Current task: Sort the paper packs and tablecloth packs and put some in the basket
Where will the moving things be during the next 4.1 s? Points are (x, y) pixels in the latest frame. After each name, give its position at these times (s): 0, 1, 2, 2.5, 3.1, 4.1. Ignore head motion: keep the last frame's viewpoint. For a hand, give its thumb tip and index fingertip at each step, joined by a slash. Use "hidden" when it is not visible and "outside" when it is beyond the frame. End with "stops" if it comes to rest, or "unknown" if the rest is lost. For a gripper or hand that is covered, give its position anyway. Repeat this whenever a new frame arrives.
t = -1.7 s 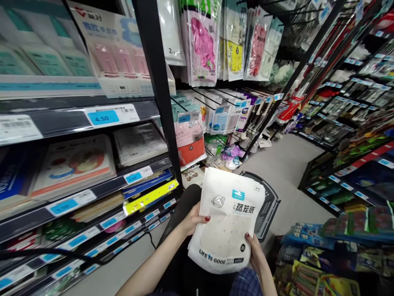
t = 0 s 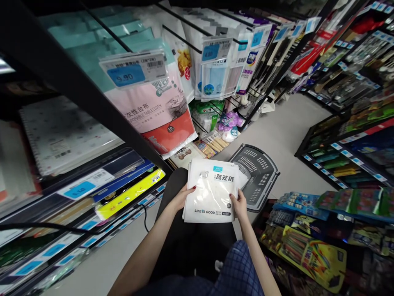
stack of white steamer paper packs: (210, 192) (214, 190) (214, 192) (199, 193) (209, 192) (213, 194)
white steamer paper pack: (210, 192) (214, 190) (215, 192) (230, 194) (212, 197) (261, 185)
right hand: (232, 194)/(233, 188) (237, 192)/(237, 193) (239, 191)/(240, 192) (218, 193)/(215, 190) (231, 192)/(237, 189) (270, 191)/(273, 192)

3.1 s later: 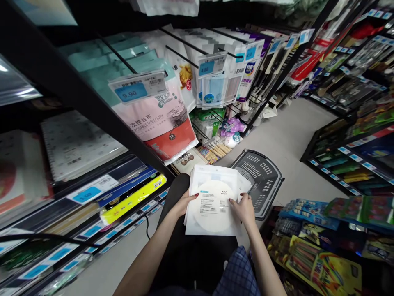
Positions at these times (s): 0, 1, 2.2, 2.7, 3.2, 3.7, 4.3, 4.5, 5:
stack of white steamer paper packs: (209, 197) (214, 200) (215, 196) (211, 195) (200, 197) (195, 195) (196, 189) (194, 191) (208, 197)
white steamer paper pack: (213, 203) (264, 191) hidden hidden hidden hidden hidden hidden hidden
white steamer paper pack: hidden (212, 202) (216, 196) (213, 195) (233, 197) (221, 197) (216, 200) (215, 199) (211, 197)
left hand: (199, 196)/(197, 184) (202, 192)/(196, 185) (203, 189)/(203, 178) stops
right hand: (231, 198)/(239, 195) (273, 198)/(277, 199) (235, 193)/(238, 187) (232, 191)/(237, 185) (251, 190)/(257, 189) (204, 185)/(207, 174) (237, 197)/(241, 200) (237, 195)/(240, 197) (233, 193)/(236, 195)

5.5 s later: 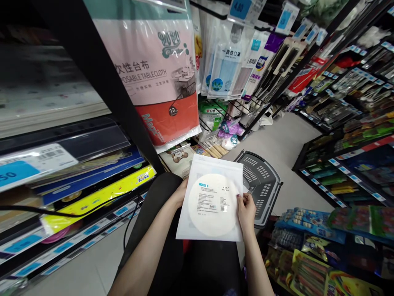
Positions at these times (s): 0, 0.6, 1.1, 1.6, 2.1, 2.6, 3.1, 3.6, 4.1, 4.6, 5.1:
stack of white steamer paper packs: (208, 199) (209, 199) (202, 196) (215, 196) (215, 196) (214, 198) (203, 199) (192, 201) (212, 196) (210, 198) (209, 200)
white steamer paper pack: (211, 200) (211, 199) (241, 195) (258, 196) (245, 191) stops
white steamer paper pack: hidden hidden (201, 196) (215, 196) (215, 196) (215, 198) (227, 202) (231, 200) (212, 202) stops
right hand: (239, 195)/(240, 198) (239, 195)/(240, 197) (265, 202)/(269, 202) (272, 200)/(275, 201) (253, 192)/(252, 193) (238, 203)/(243, 205) (259, 203)/(261, 210) (199, 196)/(200, 201) (235, 195)/(241, 193) (228, 205)/(234, 207) (229, 205)/(233, 207)

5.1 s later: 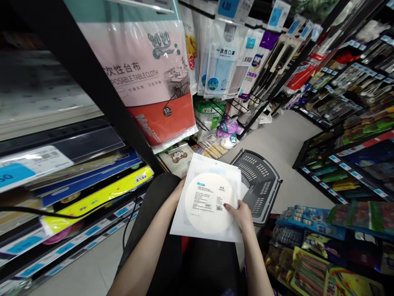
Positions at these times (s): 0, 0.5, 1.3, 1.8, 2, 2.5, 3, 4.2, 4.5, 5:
white steamer paper pack: (207, 199) (209, 201) (261, 197) (245, 189) (245, 189) (245, 189) (245, 189) hidden hidden hidden
white steamer paper pack: hidden hidden (214, 196) (214, 196) (214, 196) (217, 197) hidden (217, 206) stops
right hand: (226, 204)/(231, 205) (231, 203)/(233, 203) (268, 206)/(269, 206) (251, 192)/(250, 194) (247, 196)/(245, 197) (239, 201)/(240, 203) (280, 202)/(290, 215) (243, 205)/(246, 210) (244, 205)/(245, 207) (240, 207)/(241, 206)

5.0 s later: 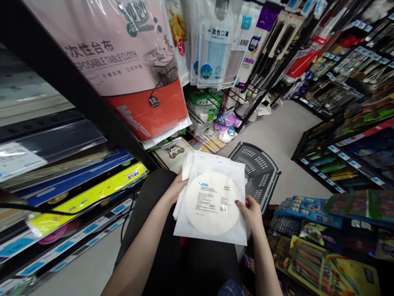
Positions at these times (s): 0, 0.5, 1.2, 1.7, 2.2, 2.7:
white steamer paper pack: (212, 201) (216, 202) (264, 187) (245, 181) (245, 181) hidden
white steamer paper pack: hidden hidden (209, 191) (211, 190) (211, 191) (225, 193)
right hand: (237, 201)/(239, 200) (240, 200)/(241, 200) (275, 195)/(278, 195) unknown

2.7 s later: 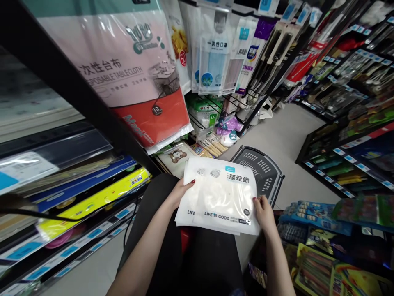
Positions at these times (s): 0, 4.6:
stack of white steamer paper packs: (200, 196) (241, 200)
white steamer paper pack: (227, 197) (273, 235)
left hand: (196, 182)/(196, 175) (226, 197)/(227, 198)
right hand: (255, 197)/(260, 205) (287, 240)/(281, 236)

